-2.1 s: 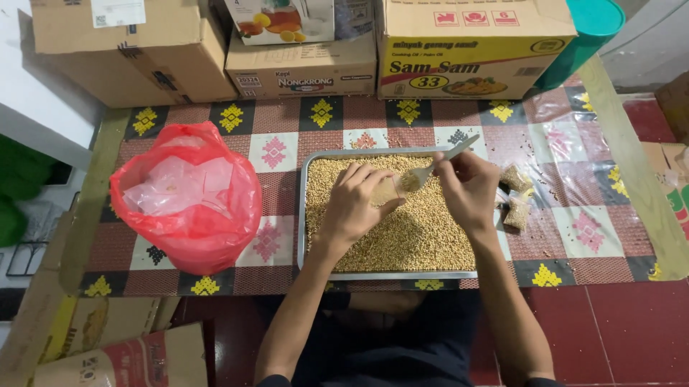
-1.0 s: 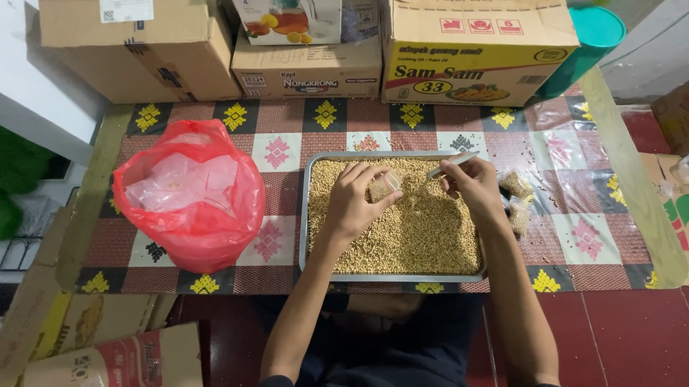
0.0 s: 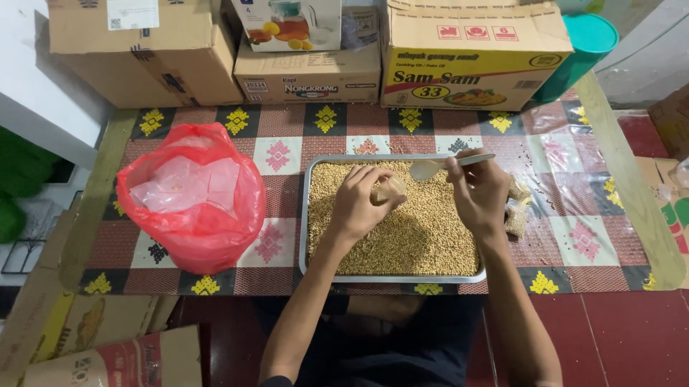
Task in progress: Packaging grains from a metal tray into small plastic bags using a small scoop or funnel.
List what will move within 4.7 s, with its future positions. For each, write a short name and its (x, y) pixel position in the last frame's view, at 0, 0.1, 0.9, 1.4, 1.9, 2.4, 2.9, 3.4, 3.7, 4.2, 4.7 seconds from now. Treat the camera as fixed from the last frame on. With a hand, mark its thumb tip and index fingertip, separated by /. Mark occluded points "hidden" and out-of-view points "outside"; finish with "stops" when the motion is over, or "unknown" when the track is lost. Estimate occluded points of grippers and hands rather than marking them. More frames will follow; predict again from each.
pale plastic spoon: (449, 163) (450, 167) (465, 172) (432, 176) (457, 180) (459, 177) (432, 174) (424, 176) (428, 176) (451, 169) (434, 184)
right hand: (452, 159)/(452, 162) (454, 163)/(457, 163) (466, 164)/(475, 160) (431, 171)/(441, 168) (463, 177)/(461, 177) (466, 172)/(461, 172) (436, 166)/(435, 168) (425, 169)/(426, 170) (437, 168)/(435, 171) (462, 162)/(458, 163) (449, 173)/(454, 165)

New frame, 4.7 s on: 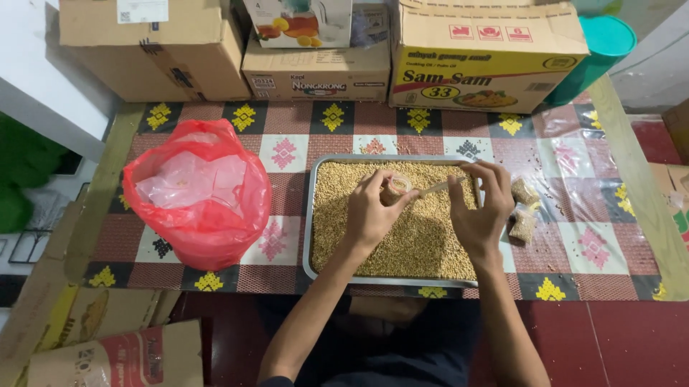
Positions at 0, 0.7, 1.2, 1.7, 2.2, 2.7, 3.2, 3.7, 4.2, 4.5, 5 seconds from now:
small clear zip bag: (395, 188) (404, 186) (404, 190) (406, 188) (408, 187) (407, 189) (410, 189) (410, 193) stops
left hand: (419, 198)/(397, 186) (399, 194)/(399, 179) (398, 183)/(396, 185) (396, 180)/(395, 179) (406, 182)/(406, 179) (404, 182)/(401, 183) (406, 187)/(407, 186) (405, 191)/(406, 190) (402, 190)/(414, 184) (403, 193)/(415, 178) (399, 192)/(414, 174)
right hand: (456, 175)/(461, 167) (413, 183)/(412, 180) (417, 183)/(417, 182) (417, 184)/(418, 185) (414, 182)/(415, 179) (413, 183)/(414, 183) (413, 186)/(416, 186) (416, 189)/(415, 186) (420, 193)/(416, 186) (419, 194)/(416, 193) (413, 195)/(413, 193)

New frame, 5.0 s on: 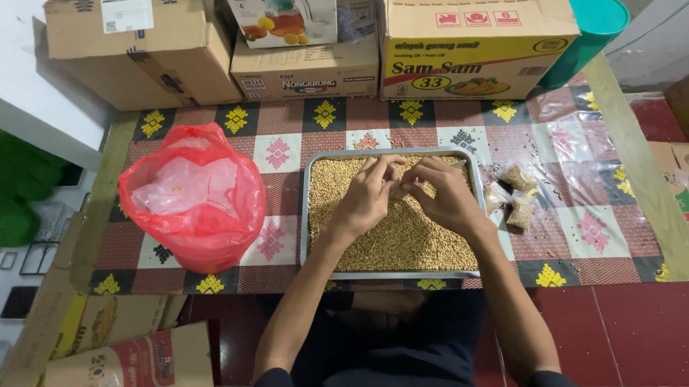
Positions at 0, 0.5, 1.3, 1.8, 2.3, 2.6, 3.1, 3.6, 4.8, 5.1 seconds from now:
small clear zip bag: (397, 189) (399, 188) (420, 191) (514, 211) stops
small clear zip bag: hidden hidden hidden hidden hidden (195, 194) (179, 200) (389, 205) (392, 183) (391, 181)
left hand: (392, 186)/(406, 168) (394, 190)/(408, 171) (406, 195)/(400, 160) (227, 207)/(231, 201) (221, 218)/(217, 197) (206, 201)/(200, 180) (194, 197)/(193, 192) (375, 201)/(382, 198) (406, 207)/(394, 165) (402, 184)/(398, 176)
right hand: (406, 189)/(405, 187) (407, 189)/(408, 190) (433, 193)/(430, 186) (530, 207)/(535, 197) (508, 199)/(512, 189) (502, 202)/(503, 193) (488, 206)/(490, 199) (409, 221)/(405, 210) (411, 181)/(414, 168) (412, 176)/(412, 164)

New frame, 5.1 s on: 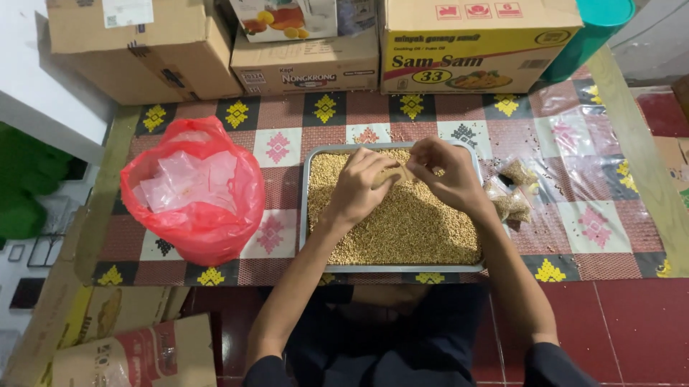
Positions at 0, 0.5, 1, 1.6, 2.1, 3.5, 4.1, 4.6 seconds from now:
left hand: (402, 177)/(398, 169) (387, 169)/(389, 172) (392, 159)/(393, 158) (390, 167)/(390, 167) (389, 171)/(390, 170) (404, 200)/(395, 158) (406, 196)/(394, 166) (404, 191)/(393, 168)
right hand: (411, 168)/(411, 155) (398, 179)/(390, 162) (396, 165)/(386, 149) (400, 171)/(393, 153) (398, 175)/(395, 159) (405, 173)/(401, 158) (397, 176)/(395, 160) (406, 166)/(400, 156)

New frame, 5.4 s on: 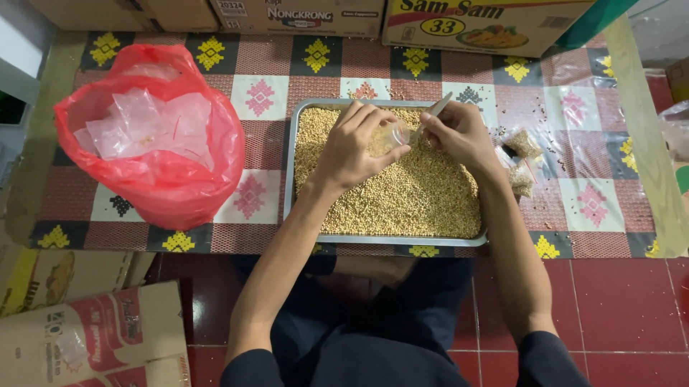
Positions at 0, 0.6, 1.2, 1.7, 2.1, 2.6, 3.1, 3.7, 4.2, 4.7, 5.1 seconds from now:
pale plastic spoon: (428, 118) (460, 105) (448, 111) (455, 106) (429, 118) (453, 104) (451, 106) (435, 121) (434, 112) (423, 126) (425, 126)
left hand: (411, 150)/(397, 125) (407, 152)/(395, 123) (408, 152)/(396, 125) (409, 154)/(395, 124) (410, 148)/(393, 115) (407, 150)/(391, 120) (409, 146)/(394, 116) (408, 144)/(393, 105) (407, 150)/(397, 109) (408, 147)/(398, 110) (405, 145)/(410, 108)
right hand: (423, 116)/(423, 123) (471, 87)/(465, 96) (456, 96)/(449, 102) (464, 93)/(456, 98) (426, 111)/(422, 119) (472, 83)/(464, 93) (463, 91)/(454, 101) (443, 103)/(437, 115) (442, 96)/(439, 104) (415, 120)/(416, 124) (430, 117)/(424, 122)

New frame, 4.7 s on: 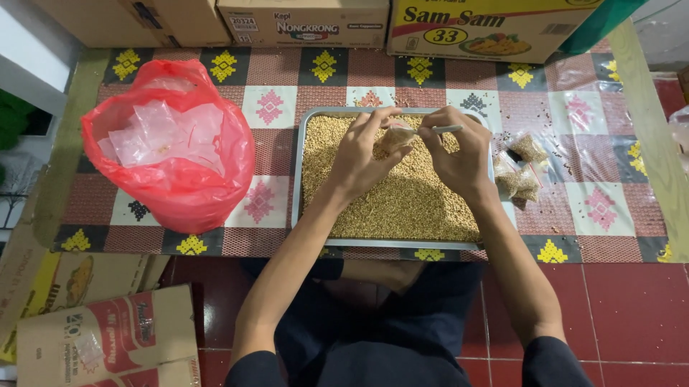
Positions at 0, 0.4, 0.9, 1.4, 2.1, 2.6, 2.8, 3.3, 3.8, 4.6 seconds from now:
pale plastic spoon: (425, 131) (427, 131) (431, 131) (462, 103) (442, 120) (462, 107) (446, 108) (439, 128) (442, 117) (442, 117)
left hand: (412, 152)/(402, 116) (409, 150)/(414, 115) (411, 147)/(408, 113) (419, 152)/(413, 112) (411, 141)/(404, 107) (410, 146)/(403, 109) (416, 145)/(405, 108) (416, 149)/(405, 106) (418, 152)/(408, 108) (397, 133)/(399, 134)
right hand: (418, 125)/(419, 130) (432, 122)/(427, 128) (434, 116)/(429, 123) (478, 81)/(469, 88) (454, 103)/(451, 108) (479, 87)/(470, 94) (462, 89)/(453, 97) (433, 123)/(432, 121) (407, 142)/(410, 139) (417, 135)/(418, 131)

